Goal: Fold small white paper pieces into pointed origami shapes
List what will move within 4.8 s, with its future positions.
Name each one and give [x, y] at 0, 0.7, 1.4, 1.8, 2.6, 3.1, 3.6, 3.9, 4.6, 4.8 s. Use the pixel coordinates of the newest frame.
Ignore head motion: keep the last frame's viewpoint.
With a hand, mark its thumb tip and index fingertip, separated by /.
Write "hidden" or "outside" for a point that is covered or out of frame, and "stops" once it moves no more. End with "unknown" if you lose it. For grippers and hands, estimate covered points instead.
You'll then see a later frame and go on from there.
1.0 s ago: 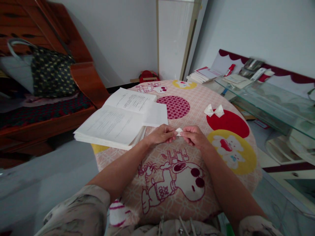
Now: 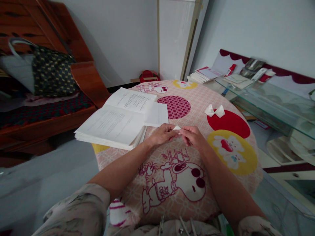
small white folded origami paper: [177, 129] [177, 129] [178, 128] [178, 129] [178, 133] stops
left hand: [181, 132]/[177, 138] [176, 120]/[178, 133] [180, 129]/[178, 127] [179, 131]/[175, 126] [175, 133]/[175, 130] [175, 133]/[178, 133] [176, 134]/[178, 134] [175, 133]/[177, 134] [170, 132]/[171, 133] [169, 131]/[169, 132]
right hand: [179, 131]/[180, 136] [181, 130]/[183, 135] [182, 128]/[180, 131] [181, 129]/[182, 124] [180, 132]/[179, 133] [181, 134]/[179, 133] [182, 134]/[181, 135] [183, 134]/[181, 135] [187, 133]/[186, 134] [189, 133]/[189, 133]

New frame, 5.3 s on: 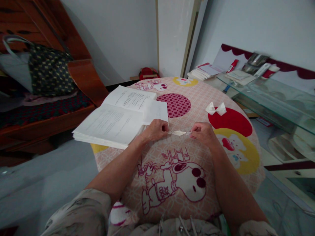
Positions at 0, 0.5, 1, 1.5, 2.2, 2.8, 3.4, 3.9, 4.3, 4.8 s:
left hand: [165, 133]/[166, 134] [170, 135]/[177, 127] [178, 138]/[179, 139] [176, 134]/[177, 135] [175, 134]/[178, 131] [176, 133]/[181, 129] [174, 138]/[176, 129] [172, 136]/[175, 134] [172, 136]/[178, 129] [175, 140]/[177, 127]
right hand: [192, 133]/[192, 134] [191, 133]/[192, 133] [192, 134]/[190, 133] [191, 134]/[191, 133] [181, 133]/[181, 135] [182, 133]/[182, 136] [187, 137]/[184, 129] [185, 132]/[184, 133] [184, 130]/[183, 132] [186, 125]/[186, 130]

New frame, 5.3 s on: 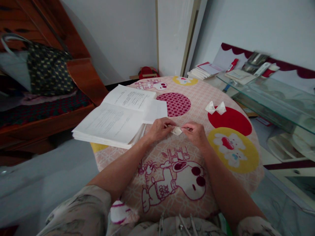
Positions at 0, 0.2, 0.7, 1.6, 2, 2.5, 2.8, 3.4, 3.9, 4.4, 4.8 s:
left hand: [173, 127]/[176, 127] [173, 127]/[173, 127] [173, 127]/[174, 127] [175, 128]/[175, 130] [172, 133]/[176, 130] [175, 132]/[175, 134] [174, 132]/[176, 133] [175, 133]/[176, 133] [172, 131]/[174, 131] [166, 130]/[166, 132] [166, 130]/[166, 132]
right hand: [182, 128]/[181, 130] [183, 130]/[181, 132] [181, 129]/[181, 133] [181, 130]/[186, 136] [180, 131]/[185, 136] [180, 133]/[181, 137] [179, 133]/[181, 137] [179, 134]/[179, 136] [180, 133]/[180, 135] [188, 133]/[189, 137] [189, 133]/[191, 137]

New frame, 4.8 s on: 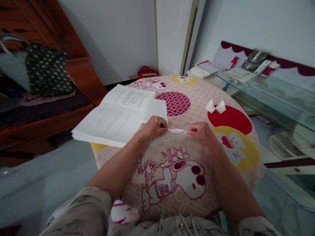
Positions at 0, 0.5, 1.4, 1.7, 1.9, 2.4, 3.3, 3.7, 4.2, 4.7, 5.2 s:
left hand: [165, 130]/[166, 131] [167, 131]/[171, 125] [171, 130]/[172, 130] [171, 118]/[170, 123] [171, 116]/[172, 125] [173, 133]/[177, 131] [178, 130]/[178, 124] [179, 131]/[179, 124] [180, 130]/[179, 120] [176, 131]/[180, 122] [179, 123]/[180, 122]
right hand: [188, 132]/[190, 136] [188, 133]/[188, 132] [186, 129]/[186, 132] [187, 127]/[186, 129] [186, 129]/[185, 130] [183, 131]/[182, 132] [175, 129]/[178, 132] [176, 130]/[178, 133] [178, 129]/[181, 133] stops

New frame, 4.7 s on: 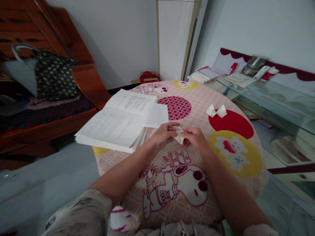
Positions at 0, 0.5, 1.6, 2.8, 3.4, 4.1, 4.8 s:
left hand: [178, 135]/[181, 126] [181, 128]/[182, 126] [180, 127]/[181, 130] [181, 133]/[182, 132] [180, 141]/[184, 132] [175, 131]/[180, 129] [176, 132]/[178, 132]
right hand: [180, 134]/[182, 137] [181, 133]/[183, 136] [180, 132]/[181, 138] [184, 129]/[184, 136] [185, 128]/[186, 136] [180, 133]/[180, 139] [181, 132]/[181, 138]

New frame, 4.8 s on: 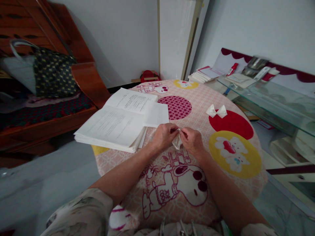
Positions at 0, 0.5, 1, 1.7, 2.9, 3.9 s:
small white folded origami paper: [177, 140] [177, 141] [180, 138] [182, 132] [181, 130] [179, 132]
left hand: [176, 132]/[178, 132] [176, 132]/[178, 135] [181, 131]/[182, 132] [181, 133]/[178, 136] [176, 135]/[180, 132] [171, 131]/[169, 134]
right hand: [181, 132]/[181, 138] [182, 132]/[182, 138] [187, 130]/[185, 135] [191, 129]/[190, 132] [192, 129]/[190, 132] [190, 131]/[188, 135]

